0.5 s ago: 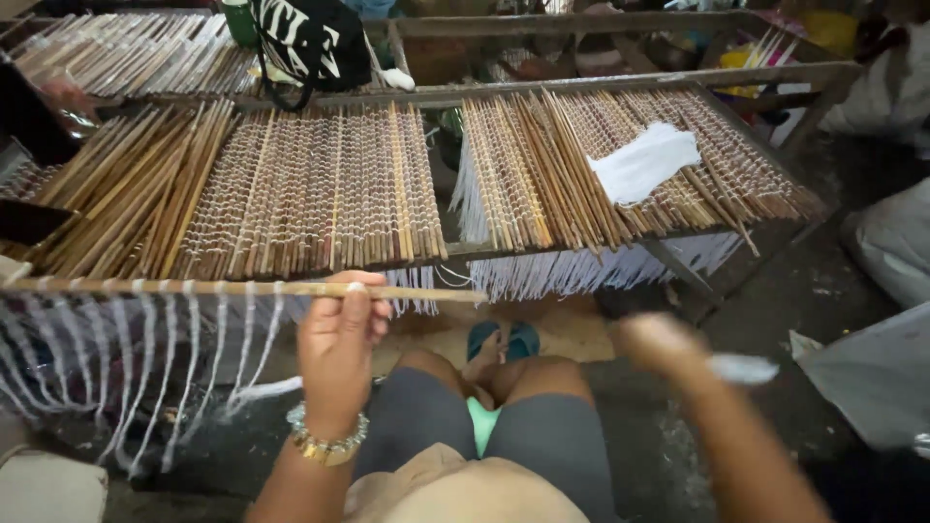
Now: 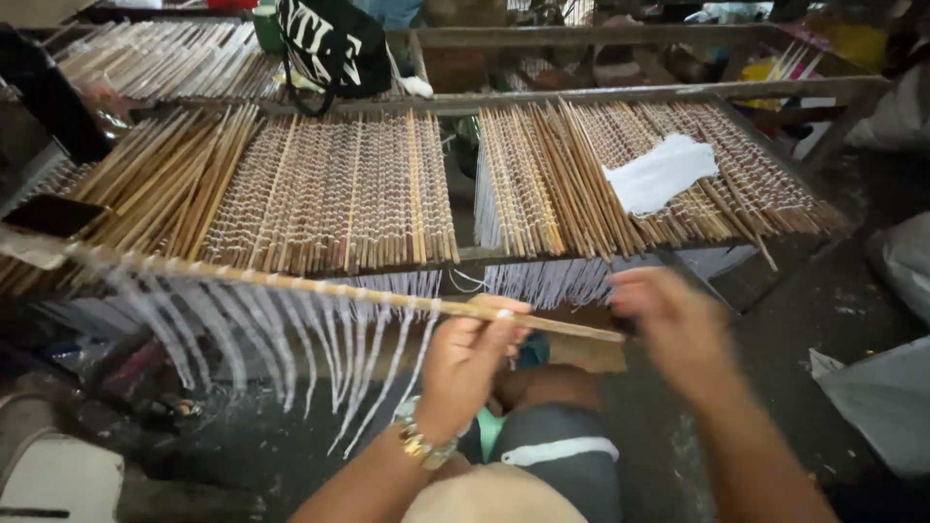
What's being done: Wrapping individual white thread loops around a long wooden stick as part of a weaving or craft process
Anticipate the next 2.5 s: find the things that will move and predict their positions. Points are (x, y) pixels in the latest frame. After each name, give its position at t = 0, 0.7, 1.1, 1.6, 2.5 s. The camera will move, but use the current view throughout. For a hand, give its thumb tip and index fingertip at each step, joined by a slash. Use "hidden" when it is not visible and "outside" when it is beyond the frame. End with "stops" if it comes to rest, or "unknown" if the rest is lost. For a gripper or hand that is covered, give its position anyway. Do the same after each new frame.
long wooden stick with hanging white threads: (312, 286) (365, 255) (373, 245) (369, 225) (379, 228)
small bunch of white thread loops: (504, 315) (583, 345) (555, 372) (541, 367) (562, 372)
left hand: (510, 319)/(528, 312) (577, 332)/(578, 325) (567, 318)/(571, 318) (568, 320)/(570, 320) (540, 301)/(535, 331)
right hand: (619, 310)/(600, 300) (598, 327)/(610, 305) (596, 322)/(600, 301) (604, 316)/(599, 305) (604, 319)/(587, 301)

